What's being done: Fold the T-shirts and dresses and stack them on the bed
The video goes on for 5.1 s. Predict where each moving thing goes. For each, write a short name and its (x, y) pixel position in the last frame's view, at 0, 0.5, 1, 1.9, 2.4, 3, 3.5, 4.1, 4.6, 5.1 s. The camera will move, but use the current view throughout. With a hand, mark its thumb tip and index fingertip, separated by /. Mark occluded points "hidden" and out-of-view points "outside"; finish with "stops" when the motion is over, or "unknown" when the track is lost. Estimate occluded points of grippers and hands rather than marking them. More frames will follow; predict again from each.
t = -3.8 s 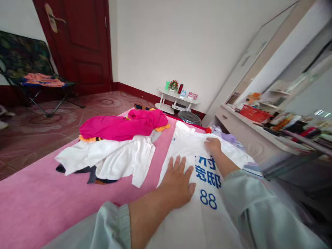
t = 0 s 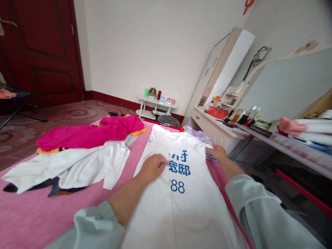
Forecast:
white T-shirt with blue print: (175, 178) (175, 179) (175, 180) (171, 188) (169, 191) (163, 180) (166, 175) stops
left hand: (164, 164)/(169, 165) (163, 165)/(169, 165) (164, 164)/(169, 165) (169, 164)/(171, 162) (166, 148)/(166, 143) (159, 152)/(160, 146) (162, 157)/(166, 154) stops

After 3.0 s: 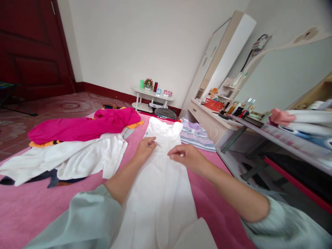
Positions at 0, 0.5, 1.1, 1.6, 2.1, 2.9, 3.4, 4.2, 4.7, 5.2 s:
white T-shirt with blue print: (161, 169) (164, 164) (164, 163) (164, 164) (164, 164) (163, 164) (163, 164) (159, 191) (163, 204) (160, 202)
left hand: (157, 143)/(157, 138) (160, 148)/(163, 145) (159, 148)/(162, 142) (158, 147)/(161, 143) (157, 148)/(161, 144) (157, 148)/(161, 147) (156, 148)/(161, 143) (162, 172)/(165, 155) (156, 206)/(162, 186) (157, 187)/(154, 190)

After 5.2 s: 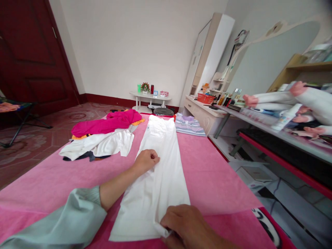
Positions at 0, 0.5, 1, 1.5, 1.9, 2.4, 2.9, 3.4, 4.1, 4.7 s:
white T-shirt with blue print: (160, 163) (160, 164) (158, 165) (158, 164) (159, 162) (159, 162) (158, 164) (160, 146) stops
left hand: (158, 159)/(156, 161) (160, 143)/(163, 139) (149, 161)/(156, 160) (144, 196)/(153, 199) (119, 197)/(134, 199) (121, 222)/(138, 214) (129, 180)/(134, 187) (154, 126)/(149, 121) (149, 128)/(150, 123) (163, 134)/(162, 128)
right hand: (167, 238)/(166, 237) (154, 247)/(158, 236) (195, 207)/(184, 203) (195, 225)/(190, 227) (197, 223)/(183, 216) (188, 226)/(173, 211) unknown

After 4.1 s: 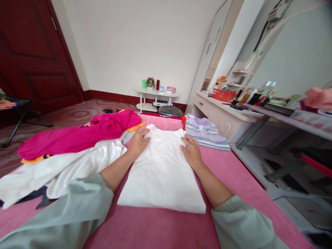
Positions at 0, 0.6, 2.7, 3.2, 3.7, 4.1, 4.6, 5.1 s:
white T-shirt with blue print: (163, 165) (164, 165) (159, 162) (141, 120) (172, 191) (170, 184) (169, 183) (169, 181)
left hand: (149, 137)/(151, 130) (169, 149)/(168, 137) (134, 190)/(135, 180) (135, 199)/(149, 182) (193, 217)/(196, 211) (150, 167)/(153, 158) (166, 160)/(163, 146) (169, 157)/(164, 142)
right hand: (182, 145)/(181, 137) (172, 148)/(173, 137) unknown

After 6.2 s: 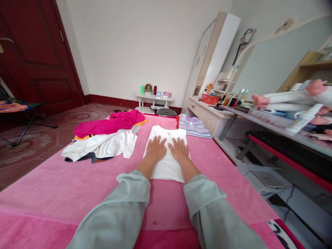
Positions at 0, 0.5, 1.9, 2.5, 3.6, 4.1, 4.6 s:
white T-shirt with blue print: (167, 151) (168, 152) (168, 152) (173, 149) (176, 150) (199, 97) (190, 121)
left hand: (165, 146)/(165, 138) (165, 150)/(162, 140) (151, 154)/(145, 153) (167, 163)/(173, 161) (165, 149)/(168, 149) (154, 147)/(156, 147) (155, 147)/(156, 146)
right hand: (170, 143)/(174, 138) (172, 147)/(178, 141) (184, 152)/(188, 147) (180, 152)/(178, 146) (175, 148)/(177, 148) (202, 87)/(203, 90) (193, 122)/(193, 124)

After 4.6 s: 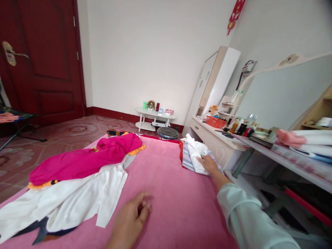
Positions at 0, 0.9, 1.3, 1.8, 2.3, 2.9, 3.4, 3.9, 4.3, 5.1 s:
white T-shirt with blue print: (197, 154) (201, 157) stops
left hand: (149, 203)/(152, 197) (150, 205)/(153, 202) (150, 205)/(154, 203) (149, 207)/(153, 203) (147, 201)/(145, 184) (153, 189)/(155, 177) (152, 198)/(162, 193) (155, 196)/(161, 194) stops
right hand: (200, 155)/(201, 156) (183, 159)/(183, 154) (194, 159)/(197, 154) (191, 174)/(197, 167) (180, 193)/(186, 183) (163, 211)/(161, 188) (159, 212)/(155, 201) (168, 206)/(161, 193) (170, 209)/(162, 195) (168, 207)/(161, 194)

